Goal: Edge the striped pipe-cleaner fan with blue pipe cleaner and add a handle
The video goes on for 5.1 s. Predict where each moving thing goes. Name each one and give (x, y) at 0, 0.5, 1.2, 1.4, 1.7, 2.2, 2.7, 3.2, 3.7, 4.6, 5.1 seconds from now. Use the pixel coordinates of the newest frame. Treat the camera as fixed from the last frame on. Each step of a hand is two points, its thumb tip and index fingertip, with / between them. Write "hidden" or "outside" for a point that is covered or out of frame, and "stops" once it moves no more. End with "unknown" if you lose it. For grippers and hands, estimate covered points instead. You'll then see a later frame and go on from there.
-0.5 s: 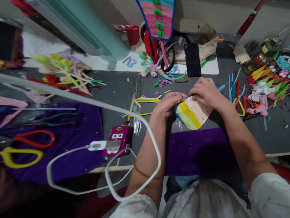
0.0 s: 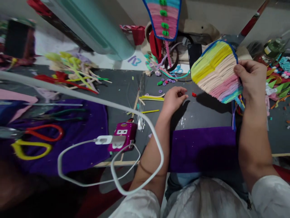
striped pipe-cleaner fan: (217, 73) (210, 79) (198, 103) (193, 105) (193, 103) (191, 103) (191, 101) (194, 98) stops
dark blue pipe cleaner: (236, 56) (227, 71) (207, 92) (204, 94) (205, 99) (204, 100) (204, 100) (207, 101) stops
small red pipe-cleaner coil: (194, 94) (178, 87) (164, 87) stops
left hand: (188, 96)/(188, 93) (181, 90)/(181, 89) (198, 94)/(200, 84) (200, 100)/(204, 88) (202, 105)/(200, 98) (201, 111)/(201, 100) (201, 111)/(202, 102) (203, 106)/(204, 101) (207, 119)/(204, 113) (205, 113)/(205, 115) (193, 112)/(194, 102)
right hand: (232, 66)/(234, 66) (225, 77)/(223, 80) (204, 96)/(206, 95) (205, 99)/(205, 97) (207, 102)/(205, 101) (205, 106)/(203, 103) (206, 108)/(202, 101) (206, 109)/(205, 101) (210, 110)/(207, 103) (208, 111)/(202, 109) (210, 111)/(205, 109)

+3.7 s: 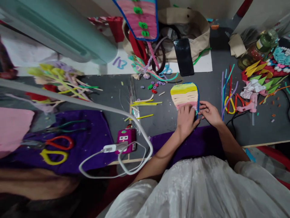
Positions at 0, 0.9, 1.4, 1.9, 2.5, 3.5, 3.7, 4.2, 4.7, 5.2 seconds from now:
left hand: (199, 119)/(195, 113) (196, 115)/(196, 116) (184, 114)/(185, 105) (195, 112)/(196, 111) (198, 113)/(198, 111) stops
right hand: (201, 111)/(198, 103) (199, 112)/(194, 110) (200, 112)/(196, 110) (199, 112)/(196, 112) (200, 112)/(197, 111) (199, 104)/(197, 95) (199, 104)/(197, 93) (197, 100)/(197, 91) (199, 100)/(198, 92) (203, 97)/(200, 92)

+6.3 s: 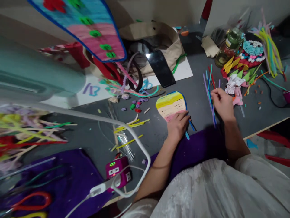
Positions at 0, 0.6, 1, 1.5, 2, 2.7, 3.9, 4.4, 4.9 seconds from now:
pink hot glue gun: (238, 99) (238, 98) (252, 94) (238, 91) (201, 104) (198, 102) stops
right hand: (213, 94)/(210, 94) (234, 100)/(243, 99) (248, 99)/(251, 101) (224, 102)/(225, 96) (197, 110)/(196, 109) (194, 108)/(195, 105) (194, 109)/(194, 105) (195, 110)/(194, 106) (195, 111)/(195, 108)

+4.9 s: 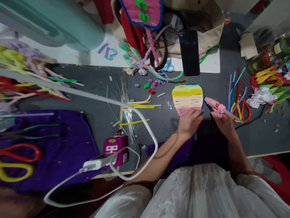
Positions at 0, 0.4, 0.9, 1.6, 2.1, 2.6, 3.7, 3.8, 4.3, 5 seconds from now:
pink hot glue gun: (217, 107) (217, 106) (217, 105) (217, 107) (217, 109) (217, 111) (217, 114) (217, 114) (217, 115) (216, 117)
right hand: (212, 113)/(211, 109) (212, 112)/(211, 108) (212, 112)/(211, 108) (212, 113)/(211, 110) (213, 115)/(211, 109) (213, 118)/(212, 110) (213, 120)/(212, 114) (213, 120)/(212, 114) (213, 122)/(211, 113) (213, 123)/(211, 115)

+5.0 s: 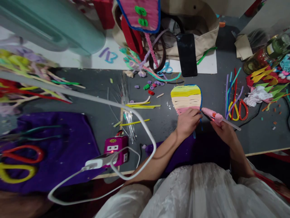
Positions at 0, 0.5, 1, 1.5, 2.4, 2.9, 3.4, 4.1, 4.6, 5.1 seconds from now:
pink hot glue gun: (214, 116) (214, 114) (214, 116) (216, 116) (253, 118) (254, 113) (252, 112) stops
right hand: (211, 122)/(209, 114) (211, 120)/(209, 113) (211, 122)/(209, 113) (213, 122)/(211, 118) (253, 118)/(251, 117) (249, 116)/(249, 115) (215, 108)/(216, 100) (206, 102)/(205, 93) stops

